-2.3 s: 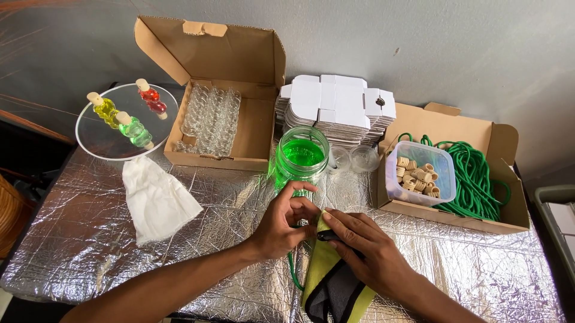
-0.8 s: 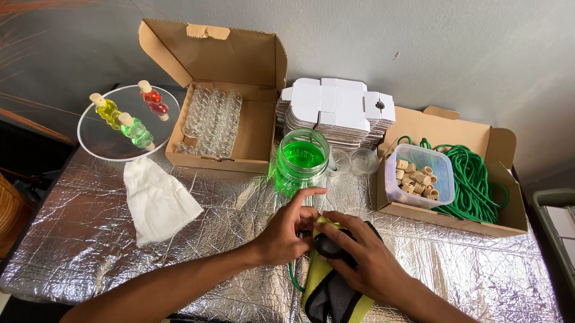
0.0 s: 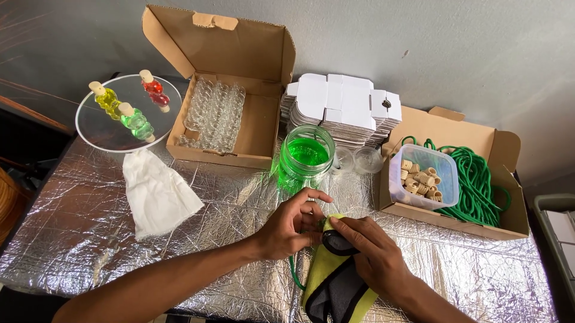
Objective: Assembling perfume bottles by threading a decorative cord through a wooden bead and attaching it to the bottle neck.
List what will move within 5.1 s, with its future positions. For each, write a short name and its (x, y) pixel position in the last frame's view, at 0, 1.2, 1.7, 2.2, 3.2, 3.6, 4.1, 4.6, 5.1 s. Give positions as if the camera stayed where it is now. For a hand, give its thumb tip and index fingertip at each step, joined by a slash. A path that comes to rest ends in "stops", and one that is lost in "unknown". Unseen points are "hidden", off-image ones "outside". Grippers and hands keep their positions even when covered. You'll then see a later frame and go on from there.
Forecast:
yellow-green and gray cloth: (336, 278) (347, 274) (336, 280) (339, 282) (344, 284) (345, 284) (349, 286) (355, 274) (342, 290)
small glass bottle of green perfume: (320, 224) (333, 221) (323, 229) (319, 232) (327, 234) (327, 232) (337, 231) (338, 232) (320, 233)
left hand: (328, 242)/(330, 205) (328, 225)/(339, 212) (325, 225)/(323, 239) (330, 246)/(325, 248) (330, 256)/(329, 252) (329, 252)/(327, 250) (335, 244)/(342, 220) (331, 242)/(343, 225) (332, 252)/(334, 243)
right hand: (363, 240)/(335, 220) (355, 229)/(353, 218) (326, 265)/(331, 216) (334, 246)/(335, 224) (339, 245)/(345, 226) (350, 239)/(352, 228) (344, 245)/(351, 236) (371, 221)/(372, 209) (345, 258)/(331, 228)

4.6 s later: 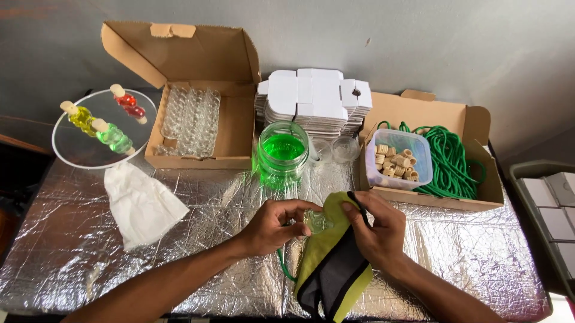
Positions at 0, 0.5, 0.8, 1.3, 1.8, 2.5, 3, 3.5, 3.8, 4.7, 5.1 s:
yellow-green and gray cloth: (334, 258) (320, 274) (317, 272) (315, 268) (320, 266) (332, 247) (319, 265) (324, 267) (321, 269) (407, 243) (408, 253)
small glass bottle of green perfume: (314, 221) (299, 224) (300, 212) (298, 222) (306, 216) (306, 217) (293, 222) (297, 222) (292, 222) (311, 213) (310, 214)
left hand: (306, 231)/(321, 213) (311, 240)/(312, 232) (305, 229)/(312, 209) (315, 247)/(308, 235) (308, 229)/(313, 217) (309, 233)/(309, 215) (315, 240)/(313, 229) (313, 235)/(317, 218) (310, 234)/(311, 230) (310, 226)/(308, 211) (310, 228)/(310, 210)
right hand: (344, 206)/(345, 195) (321, 244)/(306, 217) (322, 245)/(307, 217) (321, 238)/(303, 211) (327, 231)/(310, 204) (362, 202)/(355, 216) (314, 243)/(308, 209) (324, 231)/(327, 218) (313, 243)/(309, 211) (473, 200)/(464, 189) unknown

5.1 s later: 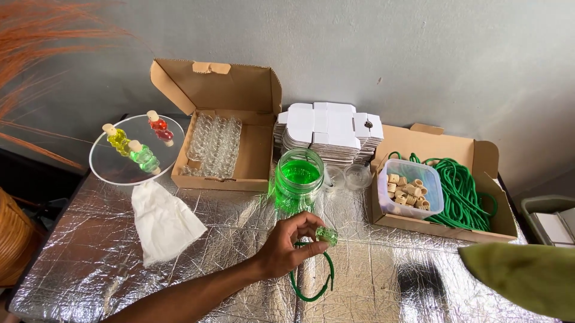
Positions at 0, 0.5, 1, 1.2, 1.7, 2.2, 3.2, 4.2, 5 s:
yellow-green and gray cloth: (421, 276) (422, 288) (443, 270) stops
small glass bottle of green perfume: (325, 235) (317, 225) (314, 224) (315, 230) (324, 237) (283, 199) (290, 209) (317, 234) (314, 233)
green cord with wooden cap and bead: (296, 288) (296, 288) (296, 288) (296, 288) (296, 288) (296, 288) (322, 285) (337, 235) (343, 240)
left hand: (325, 248)/(324, 231) (315, 240)/(317, 219) (315, 239)/(306, 200) (321, 244)/(316, 205) (324, 245)/(323, 230) (281, 207)/(280, 194) (293, 217)/(293, 201) (321, 240)/(324, 231) (317, 236)/(322, 230)

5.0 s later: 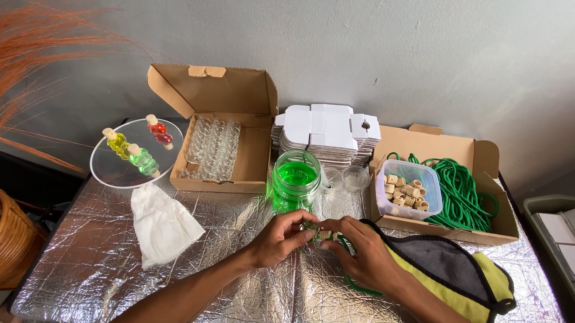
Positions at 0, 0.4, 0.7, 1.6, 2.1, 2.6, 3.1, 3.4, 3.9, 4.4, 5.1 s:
small glass bottle of green perfume: (311, 232) (311, 235) (308, 234) (305, 231) (304, 228) (303, 226) (302, 223) (302, 224) (303, 227) (306, 230) (308, 230)
green cord with wooden cap and bead: (340, 239) (344, 243) (343, 245) (334, 236) (338, 236) (332, 230) (339, 227) (340, 229) (346, 228) (338, 234) (332, 232)
left hand: (313, 235)/(319, 229) (318, 244)/(323, 235) (318, 245)/(321, 234) (316, 244)/(318, 226) (314, 238)/(316, 226) (314, 234)/(316, 225) (312, 233)/(315, 224) (312, 234)/(316, 224) (314, 236)/(318, 227) (315, 238)/(320, 229) (315, 243)/(321, 220)
right hand: (323, 245)/(320, 226) (325, 244)/(331, 234) (322, 248)/(327, 238) (325, 243)/(321, 229) (320, 248)/(325, 226) (330, 233)/(327, 225) (332, 232)/(330, 222) (336, 230)/(333, 228) (338, 227)/(338, 230) (333, 236)/(337, 238) (326, 242)/(324, 228)

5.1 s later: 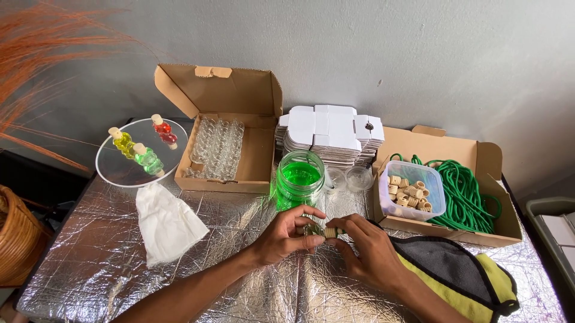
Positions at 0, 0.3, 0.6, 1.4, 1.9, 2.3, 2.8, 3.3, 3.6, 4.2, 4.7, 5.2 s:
small glass bottle of green perfume: (313, 230) (321, 232) (324, 233) (325, 235) (325, 234) (322, 235) (317, 236) (320, 244) (318, 252) (319, 253) (320, 242) (319, 244)
green cord with wooden cap and bead: (336, 231) (347, 236) (349, 235) (348, 235) (347, 235) (345, 234) (342, 245) (342, 252) (341, 257) (342, 256) (349, 246) (339, 239)
left hand: (320, 243)/(325, 219) (324, 247)/(324, 223) (322, 241)/(327, 216) (319, 232)/(326, 240) (317, 232)/(330, 236) (317, 228)/(328, 249) (316, 242)/(323, 230) (327, 263)/(325, 247) (329, 271)/(321, 257) (332, 273)/(322, 255) (328, 258)/(322, 245) (332, 256)/(330, 244)
right hand: (331, 241)/(329, 227) (335, 234)/(341, 236) (338, 234)/(340, 231) (339, 236)/(340, 228) (339, 236)/(339, 229) (338, 237)/(337, 231) (330, 248)/(338, 251) (325, 251)/(340, 255) (326, 256)/(341, 264) (327, 253)/(346, 266) (332, 244)/(342, 256) (325, 246)/(334, 243)

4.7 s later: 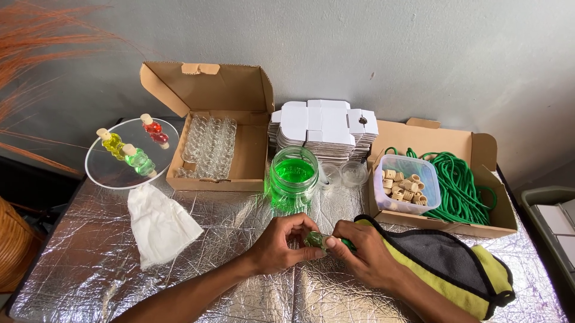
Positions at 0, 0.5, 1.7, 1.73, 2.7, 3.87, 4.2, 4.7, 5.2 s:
small glass bottle of green perfume: (314, 240) (313, 241) (310, 252) (310, 252) (311, 240) (319, 262) (317, 262) (318, 261) (314, 253)
green cord with wooden cap and bead: (343, 242) (334, 236) (323, 252) (323, 252) (324, 239) (352, 230) (368, 221) (338, 234) (325, 227)
left hand: (322, 255)/(317, 242) (327, 253)/(325, 240) (321, 258)/(319, 254) (321, 257)/(319, 254) (325, 250)/(321, 241) (324, 254)/(332, 254) (323, 253)/(330, 255) (324, 254)/(330, 256) (319, 245)/(325, 244)
right hand: (327, 241)/(337, 252) (319, 243)/(329, 240) (316, 262)/(327, 259) (316, 262)/(327, 258) (328, 239)/(337, 248) (375, 210)/(374, 216) (425, 181)/(424, 186) (372, 229)/(373, 227) (335, 245)/(331, 235)

